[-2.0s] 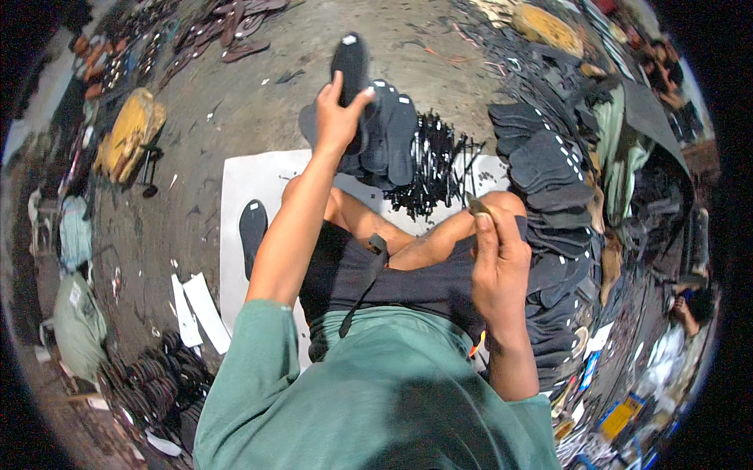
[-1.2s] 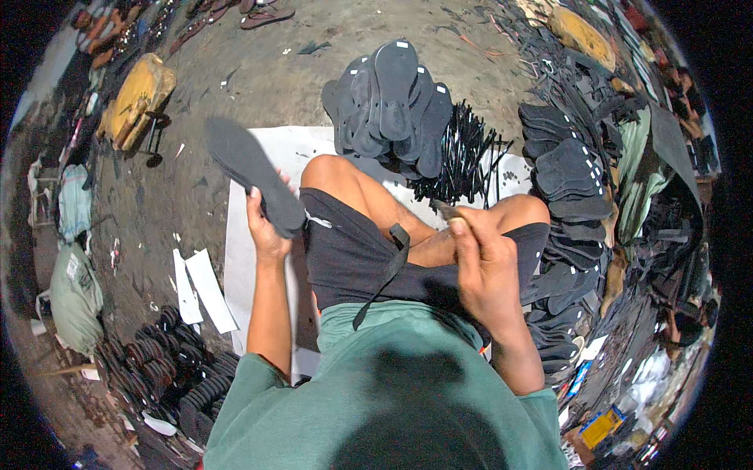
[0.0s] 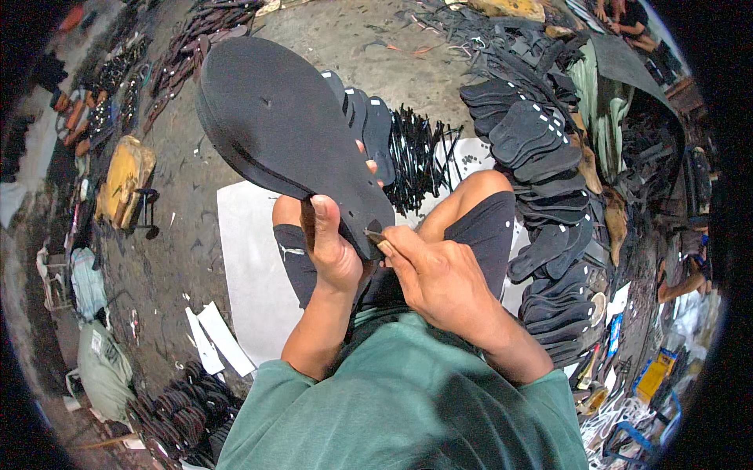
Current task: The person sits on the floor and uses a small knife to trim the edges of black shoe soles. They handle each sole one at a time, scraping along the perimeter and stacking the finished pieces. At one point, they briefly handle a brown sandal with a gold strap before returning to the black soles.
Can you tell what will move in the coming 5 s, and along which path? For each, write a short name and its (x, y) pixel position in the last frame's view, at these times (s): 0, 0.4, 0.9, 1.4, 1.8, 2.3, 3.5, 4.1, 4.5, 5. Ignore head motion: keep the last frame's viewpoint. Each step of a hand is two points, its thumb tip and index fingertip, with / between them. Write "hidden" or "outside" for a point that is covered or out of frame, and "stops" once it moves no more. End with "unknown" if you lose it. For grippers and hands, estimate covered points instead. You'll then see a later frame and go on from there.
small knife: (375, 237) (392, 194) (393, 191) (404, 176) (420, 182) (361, 198) (397, 179) (403, 193) (505, 178) (547, 211)
pair of black soles: (300, 147) (297, 141) (308, 136) (298, 121) (285, 116) (300, 130) (299, 138) (306, 133) (343, 124) (343, 124)
left hand: (315, 203)/(340, 148) (291, 204)/(336, 141) (310, 202)/(347, 146) (309, 133)/(320, 116) (297, 121)/(293, 115) (283, 172)/(339, 125) (290, 191)/(357, 127) (308, 161)/(349, 122) (357, 119)/(334, 101) (527, 162)/(506, 113)
right hand: (387, 249)/(392, 242) (408, 208)/(408, 200) (403, 204)/(407, 200) (414, 188)/(415, 184) (431, 194)/(428, 189) (375, 212)/(382, 209) (409, 196)/(419, 196) (415, 204)/(417, 202) (511, 190)/(507, 186) (549, 216)/(544, 216)

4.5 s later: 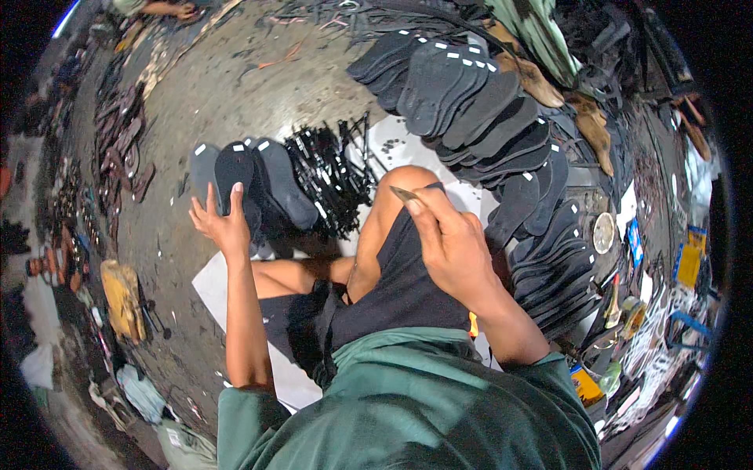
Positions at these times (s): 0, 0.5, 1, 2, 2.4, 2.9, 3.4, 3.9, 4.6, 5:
small knife: (402, 195) (493, 180) (498, 178) (484, 168) (329, 246) (306, 329) (296, 302) (303, 272) (249, 322) (281, 338)
stack of black soles: (431, 88) (437, 74) (430, 82) (375, 69) (233, 205) (191, 300) (187, 305) (182, 233) (167, 312) (180, 326)
left hand: (243, 185)/(215, 179) (459, 113)/(411, 68) (444, 109)/(399, 68) (406, 92)/(383, 73) (257, 250)/(278, 176) (209, 343)/(229, 246) (221, 361)/(237, 259) (196, 227)/(185, 218) (192, 343)/(205, 259) (203, 355)/(208, 272)
right hand: (414, 209)/(410, 202) (498, 188)/(492, 187) (501, 183)/(493, 183) (489, 178)/(480, 175) (345, 256)/(349, 248) (320, 340)/(325, 331) (312, 316)/(318, 307) (314, 289)/(315, 276) (263, 330)/(268, 322) (298, 348)/(296, 338)

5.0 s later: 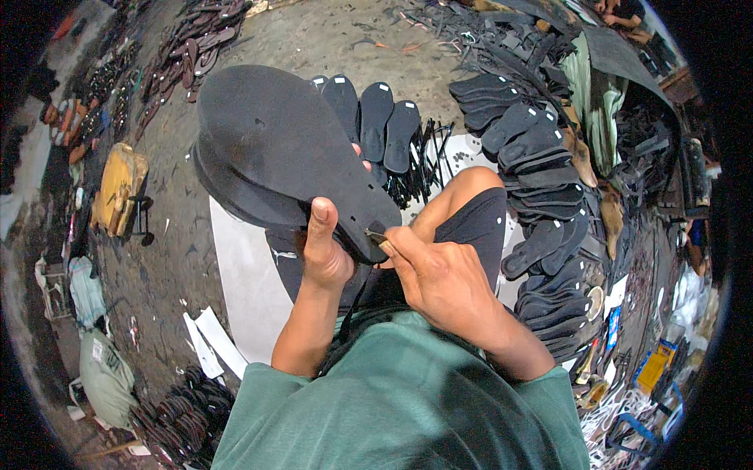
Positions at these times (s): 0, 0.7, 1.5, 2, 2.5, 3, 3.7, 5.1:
small knife: (376, 237) (393, 217) (374, 206) (367, 220) (381, 240) (393, 200) (426, 176) (380, 224)
stack of black soles: (300, 162) (303, 166) (294, 151) (294, 151) (303, 158) (302, 152) (283, 116) (296, 136)
left hand: (312, 202)/(333, 146) (327, 208)/(344, 155) (274, 153)/(308, 122) (282, 195)/(316, 114) (274, 194)/(309, 120) (281, 200)/(321, 119) (282, 110)/(292, 97) (283, 186)/(318, 113)
right hand: (391, 251)/(392, 242) (407, 228)/(410, 225) (389, 216)/(394, 211) (382, 233)/(391, 229) (394, 254)/(400, 247) (406, 214)/(415, 211) (431, 193)/(430, 188) (396, 234)/(402, 231)

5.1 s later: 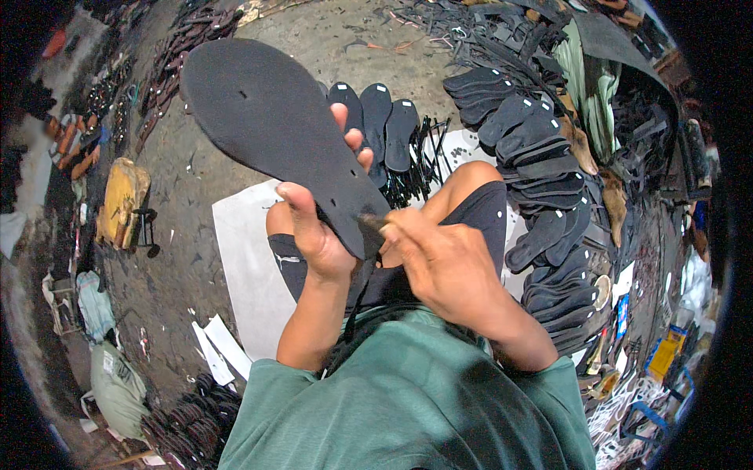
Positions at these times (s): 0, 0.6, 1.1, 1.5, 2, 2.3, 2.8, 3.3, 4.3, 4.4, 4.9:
small knife: (375, 222) (391, 203) (509, 172) (529, 186) (531, 198) (534, 190) (497, 118) (456, 175) (402, 276) (406, 273) (396, 238)
stack of black soles: (288, 141) (319, 138) (349, 134) (349, 134) (349, 134) (349, 134) (349, 134) (349, 134) hidden hidden hidden
thick stack of black soles: (475, 92) (475, 92) (475, 92) (477, 93) (487, 102) (483, 102) (448, 213) (409, 270) (313, 205) stops
left hand: (277, 190)/(309, 117) (305, 188)/(333, 123) (336, 132)/(316, 109) (469, 101)/(450, 72) (486, 121)/(470, 88) (479, 121)/(461, 87) (455, 280)/(451, 240) (422, 315)/(426, 272) (330, 248)/(338, 177) (325, 246)/(336, 175) (336, 252)/(339, 177)
right hand: (391, 232)/(398, 228) (406, 213)/(408, 210) (515, 180)/(510, 180) (533, 191)/(526, 194) (535, 198)/(526, 203) (537, 193)/(528, 195) (511, 131)/(499, 109) (459, 187)/(447, 154) (416, 287)/(414, 276) (420, 285)/(416, 273) (412, 253)/(411, 247)

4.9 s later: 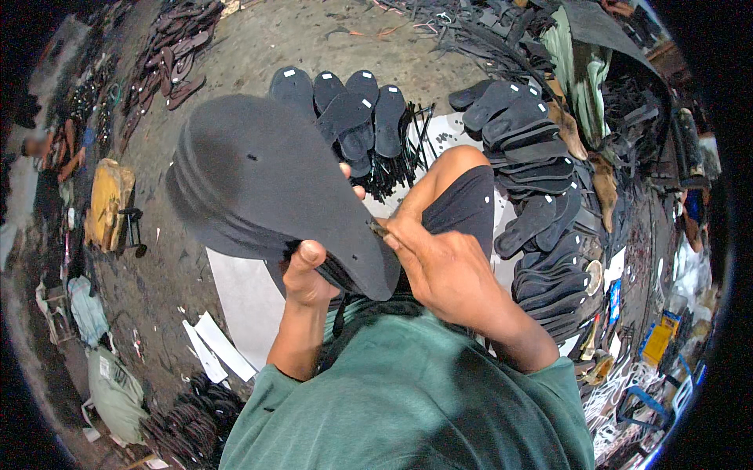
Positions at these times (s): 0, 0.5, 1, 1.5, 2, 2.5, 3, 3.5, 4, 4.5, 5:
small knife: (379, 228) (420, 191) (347, 211) (349, 214) (366, 197) (364, 207) (408, 184) (329, 210) (361, 226) (358, 196) (363, 219)
thick stack of black soles: (285, 194) (251, 120) (239, 162) (259, 159) (252, 177) (242, 170) (240, 131) (218, 164) (189, 195) (224, 182) (221, 189)
left hand: (313, 245)/(317, 166) (271, 112)/(233, 99) (245, 162)/(287, 121) (304, 198)/(307, 128) (255, 215)/(290, 129) (256, 197)/(285, 135) (253, 125)/(233, 119) (239, 192)/(285, 116) (216, 202)/(257, 119) (227, 226)/(278, 124) (239, 241)/(278, 135)
right hand: (395, 243)/(395, 236) (426, 204)/(422, 192) (361, 220)/(360, 210) (364, 227)/(364, 217) (385, 210)/(382, 202) (382, 221)/(380, 214) (416, 195)/(413, 185) (344, 222)/(349, 213) (376, 238)/(371, 224) (375, 211)/(377, 202) (378, 238)/(378, 227)

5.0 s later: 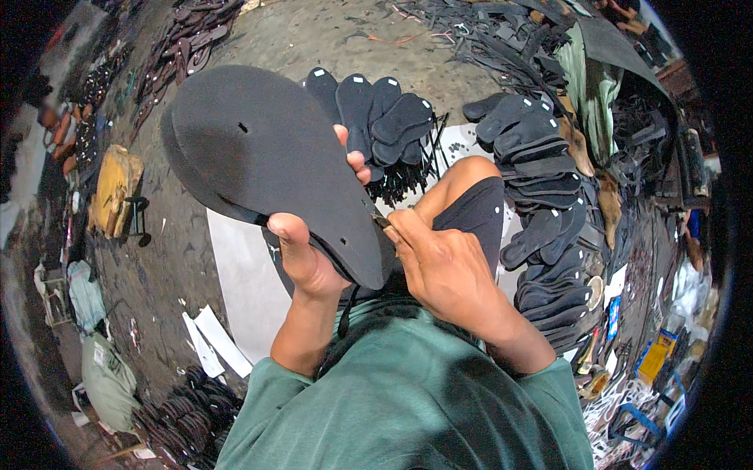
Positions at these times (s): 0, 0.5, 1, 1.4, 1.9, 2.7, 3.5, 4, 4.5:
small knife: (381, 221) (428, 180) (344, 206) (358, 212) (359, 228) (376, 197) (449, 162) (475, 200) hidden
thick stack of black soles: (280, 170) (274, 119) (290, 143) (306, 135) (305, 145) (296, 147) (275, 107) (290, 120) (290, 120)
left hand: (266, 232)/(304, 133) (277, 107)/(262, 99) (254, 172)/(299, 116) (302, 194)/(332, 116) (302, 210)/(330, 127) (250, 202)/(319, 117) (284, 103)/(270, 96) (470, 110)/(451, 92) (540, 200)/(542, 141)
right hand: (395, 239)/(395, 229) (434, 196)/(430, 184) (358, 217)/(358, 210) (373, 223)/(380, 217) (368, 244)/(377, 238) (393, 214)/(390, 204) (455, 175)/(447, 174) (481, 201)/(468, 209) (468, 205)/(458, 197)

